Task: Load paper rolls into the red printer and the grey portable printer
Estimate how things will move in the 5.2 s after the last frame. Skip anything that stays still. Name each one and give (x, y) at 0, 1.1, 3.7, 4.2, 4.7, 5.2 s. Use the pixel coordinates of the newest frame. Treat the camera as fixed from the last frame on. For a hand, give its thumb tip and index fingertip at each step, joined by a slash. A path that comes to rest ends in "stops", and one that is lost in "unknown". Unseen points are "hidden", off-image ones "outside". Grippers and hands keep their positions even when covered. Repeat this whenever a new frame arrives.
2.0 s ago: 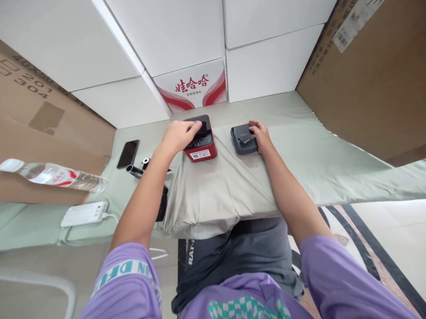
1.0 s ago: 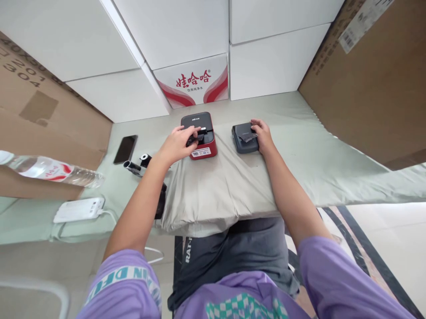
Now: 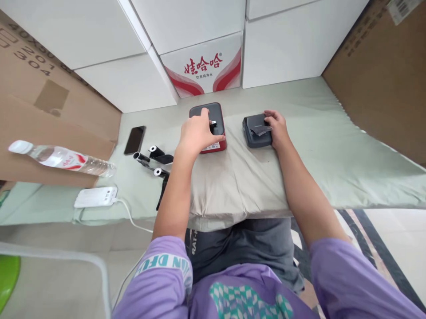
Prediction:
left hand: (224, 138)/(211, 113) (259, 147)/(246, 120) (256, 138)/(244, 130) (254, 136)/(244, 130) stops

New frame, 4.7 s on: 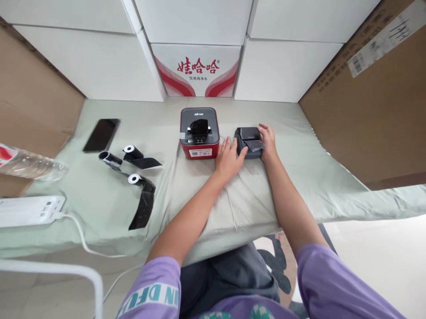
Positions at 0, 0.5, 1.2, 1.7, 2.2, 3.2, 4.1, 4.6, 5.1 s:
right hand: (259, 126)/(256, 125) (257, 132)/(257, 125) (256, 135)/(257, 125) (258, 128)/(257, 125) (260, 124)/(259, 127) (260, 124)/(258, 132) unknown

